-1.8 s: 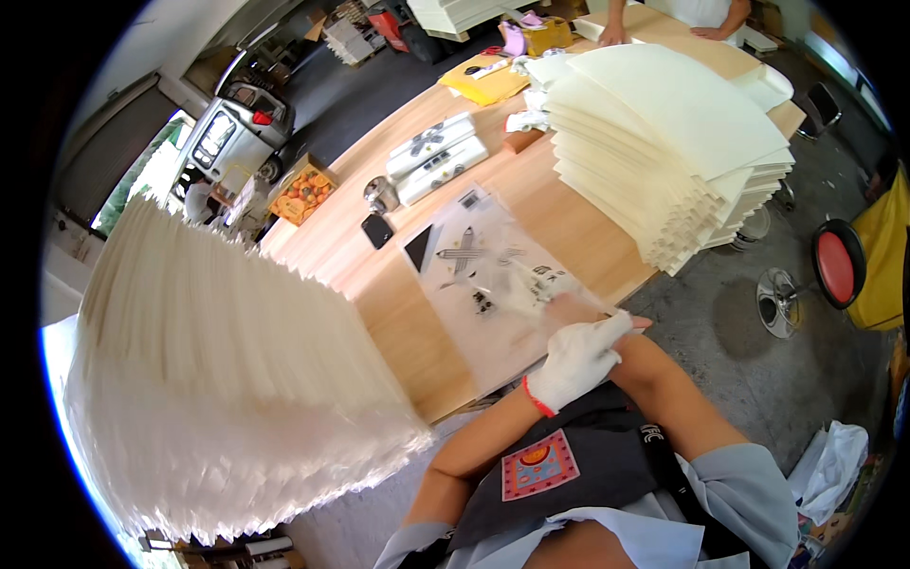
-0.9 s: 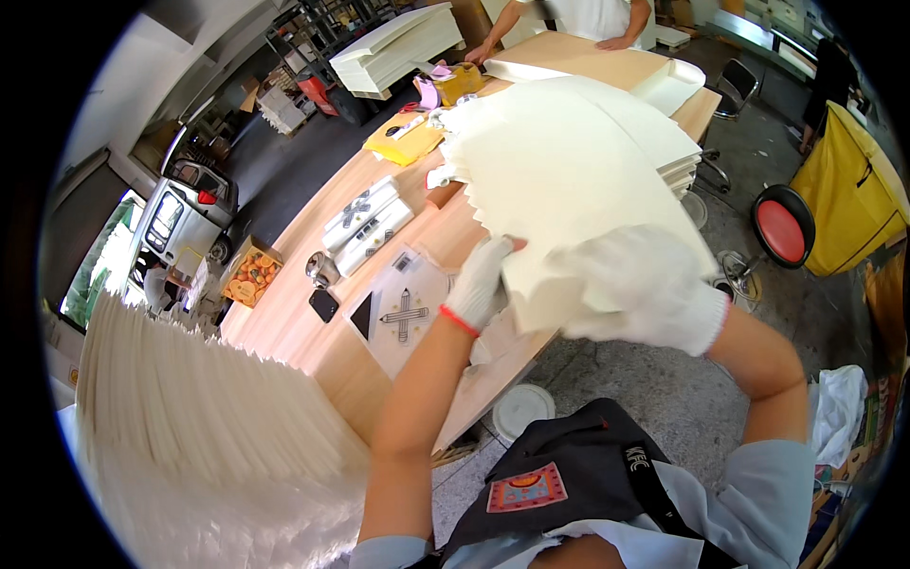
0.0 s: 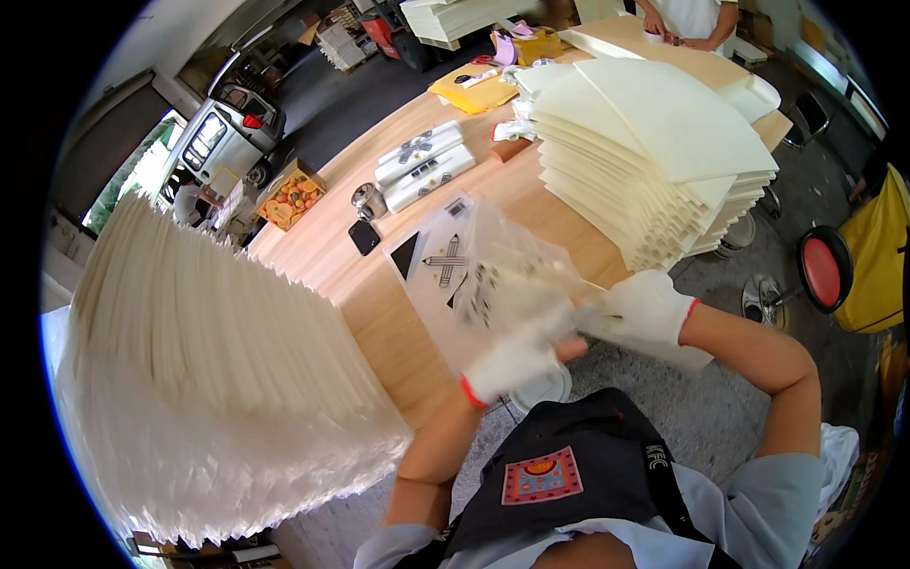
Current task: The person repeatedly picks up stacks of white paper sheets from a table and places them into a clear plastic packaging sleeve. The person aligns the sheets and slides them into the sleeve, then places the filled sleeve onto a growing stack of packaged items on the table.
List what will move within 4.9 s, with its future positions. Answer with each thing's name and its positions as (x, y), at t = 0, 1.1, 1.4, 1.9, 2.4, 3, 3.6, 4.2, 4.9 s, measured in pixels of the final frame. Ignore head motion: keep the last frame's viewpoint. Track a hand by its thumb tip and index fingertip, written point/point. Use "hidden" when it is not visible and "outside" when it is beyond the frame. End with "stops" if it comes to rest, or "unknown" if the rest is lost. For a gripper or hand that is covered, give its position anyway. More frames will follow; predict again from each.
clear printed plastic sleeve: (515, 292) (505, 310) (522, 348) (520, 319) (514, 326) (72, 302) hidden hidden hidden
bundle of white paper sheets: (576, 302) (523, 333) (523, 348) (516, 307) (511, 317) (66, 287) hidden hidden hidden
clear printed plastic sleeve: hidden (462, 287) (462, 287) (462, 287) (462, 287) (462, 287) (462, 287) (475, 293) (490, 291)
left hand: (575, 349)/(575, 293) (471, 380)/(464, 380) (491, 455)/(483, 463) (498, 454)/(490, 458) (462, 365)/(468, 376) unknown
right hand: (611, 318)/(622, 313) (594, 328)/(601, 325) (612, 418)/(625, 413) (629, 392)/(639, 395) (595, 370)/(590, 373) (84, 173)/(96, 188) (362, 231)/(390, 261) (573, 341)/(573, 355) (567, 307)/(579, 321)

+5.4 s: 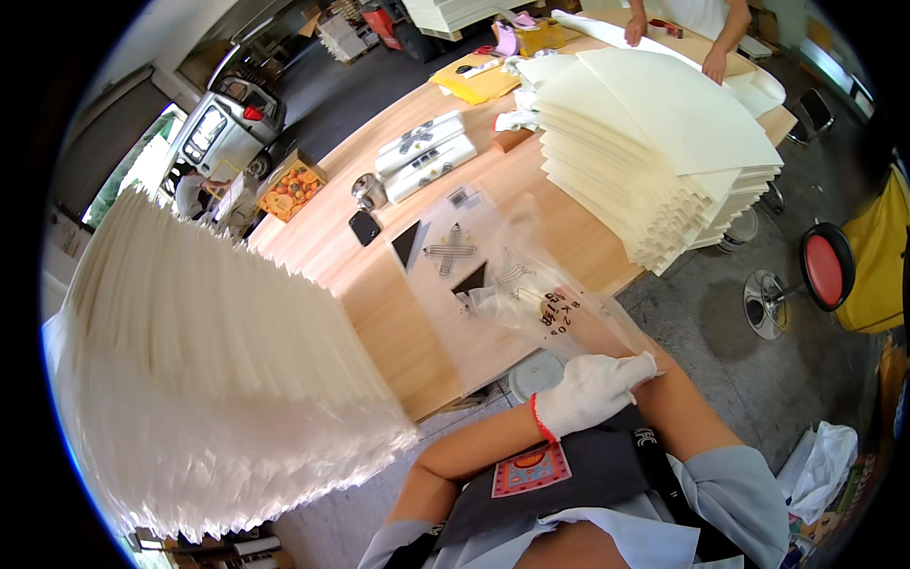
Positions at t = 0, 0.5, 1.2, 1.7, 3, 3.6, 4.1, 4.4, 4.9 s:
clear printed plastic sleeve: (555, 310) (493, 270) (485, 275) (478, 290) (510, 346) (510, 321) (367, 226) (67, 308) (65, 345)
bundle of white paper sheets: (680, 111) (679, 108) (631, 210) (551, 288) (510, 346) (505, 308) (357, 216) (62, 296) (63, 340)
left hand: (629, 378)/(639, 364) (566, 244)/(569, 231) (593, 269)/(579, 234) (472, 271)/(474, 213) (482, 432)/(479, 441) (468, 434)/(471, 437) (361, 322)/(359, 299) unknown
right hand: (520, 293)/(530, 287) (672, 176)/(682, 157) (661, 262)/(656, 221) (627, 321)/(634, 309) (600, 387)/(616, 382) (624, 354)/(629, 358) (482, 326)/(460, 321) (124, 174)/(140, 197) (113, 238)/(147, 250)

